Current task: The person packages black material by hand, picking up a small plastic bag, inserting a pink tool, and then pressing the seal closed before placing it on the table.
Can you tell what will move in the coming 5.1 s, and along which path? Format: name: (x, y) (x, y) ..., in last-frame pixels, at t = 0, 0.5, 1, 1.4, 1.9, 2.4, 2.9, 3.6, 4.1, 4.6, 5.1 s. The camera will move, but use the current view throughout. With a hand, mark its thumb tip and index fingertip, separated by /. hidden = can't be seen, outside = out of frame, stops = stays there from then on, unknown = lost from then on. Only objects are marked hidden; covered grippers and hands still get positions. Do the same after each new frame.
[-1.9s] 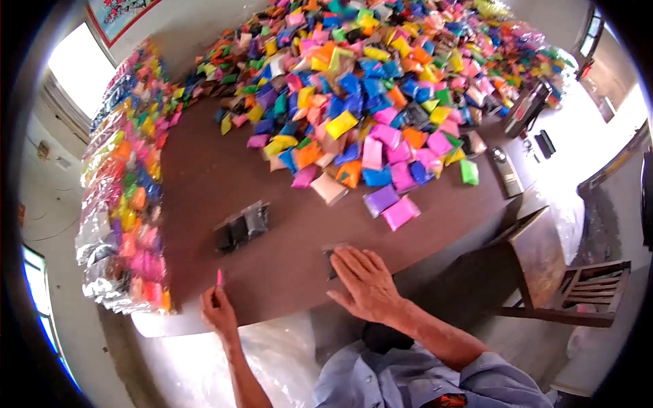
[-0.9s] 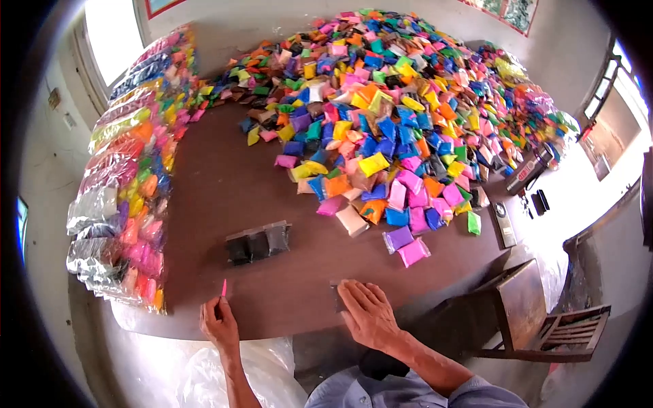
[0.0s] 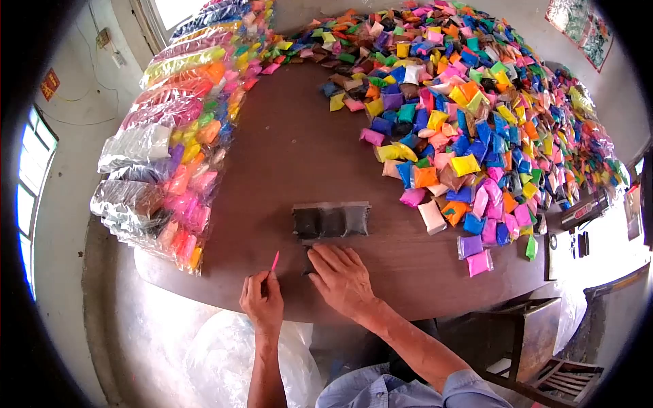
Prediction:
pink plastic tool: (274, 262) (274, 262) (275, 263) (275, 265) (276, 262) (274, 265) (276, 263) (410, 289) (417, 291) (424, 294) (409, 303)
small black clay packet: hidden hidden hidden hidden hidden (433, 109) (450, 251) (449, 276) (446, 280) (441, 285) (435, 288)
left hand: (270, 274)/(267, 274) (269, 275)/(267, 275) (269, 276)/(267, 276) (270, 277)/(268, 278) (274, 273)/(269, 270) (268, 278)/(265, 280) (270, 276)/(268, 276) (400, 297)/(397, 294) (447, 281)/(439, 270) (411, 294)/(408, 297) (359, 348)/(352, 345)
right hand: (316, 275)/(315, 252) (308, 275)/(307, 251) (361, 258)/(361, 243) (411, 142)/(408, 141) (404, 130)/(405, 123) (432, 114)/(426, 111) (450, 248)/(447, 236) (456, 269)/(444, 263) (450, 273)/(442, 263) (450, 275)/(442, 270) (446, 281)/(437, 276)

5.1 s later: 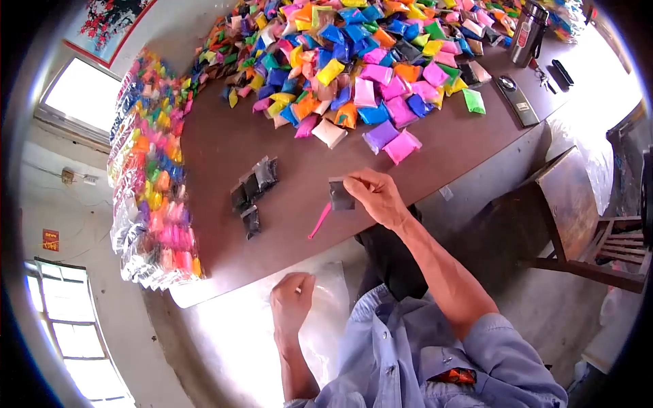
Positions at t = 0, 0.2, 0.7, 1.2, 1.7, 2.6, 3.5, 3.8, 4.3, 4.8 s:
small black clay packet: (342, 195) (342, 200) (341, 219) (339, 214) (337, 208) (336, 193) (337, 192) (334, 199) (330, 204) (334, 208)
left hand: (313, 280)/(308, 278) (311, 268)/(305, 257) (327, 206)/(323, 206) (329, 201)/(326, 199) (337, 199)/(330, 196) (343, 203)/(337, 201) (335, 203)/(336, 206) (337, 204)/(330, 205) (324, 202)/(325, 207) (324, 200)/(327, 205)
right hand: (346, 183)/(340, 183) (344, 188)/(343, 187) (338, 200)/(338, 197) (340, 195)/(341, 196) (343, 189)/(339, 193) (346, 181)/(345, 190) (346, 186)/(345, 191) (343, 185)/(342, 188) (341, 192)/(341, 190) (342, 196)/(341, 190)

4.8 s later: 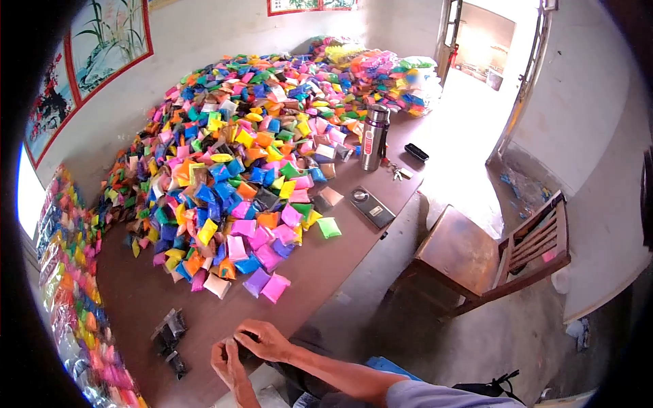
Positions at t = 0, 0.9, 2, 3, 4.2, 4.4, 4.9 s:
small black clay packet: (237, 346) (236, 342) (237, 335) (232, 333) (241, 347) stops
left hand: (227, 342)/(231, 344) (230, 341)/(234, 343) (240, 341)/(245, 347) (236, 341)/(244, 346) (229, 342)/(235, 340) (229, 341)/(235, 340) (232, 342)/(239, 344)

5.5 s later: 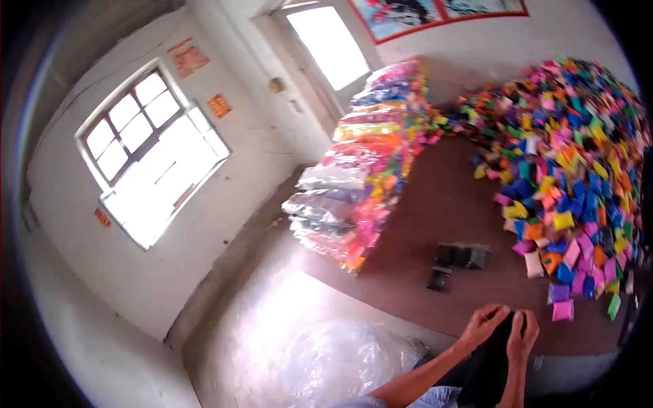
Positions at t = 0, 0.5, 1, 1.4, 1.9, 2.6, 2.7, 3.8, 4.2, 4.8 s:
small black clay packet: (510, 320) (515, 317) (513, 316) (515, 312) (514, 311) (516, 309) (516, 309) (503, 320) (507, 320) (510, 313)
left hand: (505, 310)/(508, 313) (505, 310)/(509, 314) (512, 315)/(510, 317) (516, 317)/(513, 320) (509, 318)/(505, 320) (514, 314)/(511, 320) (512, 314)/(507, 321) (503, 308)/(504, 315) (506, 309)/(506, 315) (510, 313)/(508, 316)

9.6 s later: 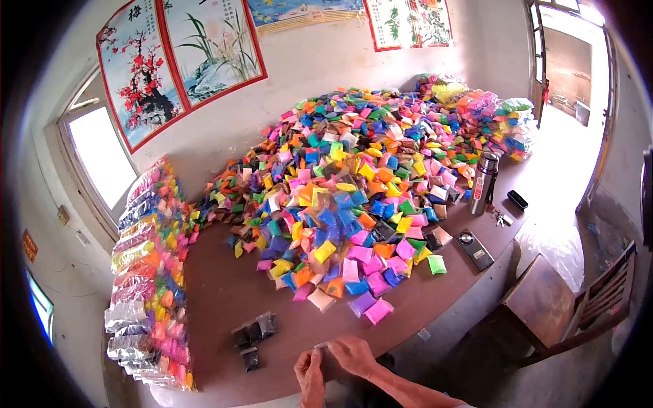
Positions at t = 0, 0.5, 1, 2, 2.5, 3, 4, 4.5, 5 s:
small black clay packet: (324, 354) (324, 354) (323, 351) (325, 341) (325, 340) (324, 344) (327, 353) (333, 348) (341, 344)
left hand: (315, 351)/(320, 348) (320, 352)/(325, 353) (320, 350)/(325, 348) (323, 352)/(325, 350) (324, 353)/(325, 349) (322, 351)/(324, 348) (319, 350)/(325, 348) (312, 353)/(314, 351) (309, 364)/(304, 360)
right hand: (330, 344)/(334, 342) (331, 346)/(331, 342) (327, 347)/(330, 344) (329, 345)/(332, 341) (331, 345)/(333, 340) (330, 345)/(333, 340) (332, 344)/(332, 342) (339, 340)/(340, 340) (339, 355)/(341, 347)

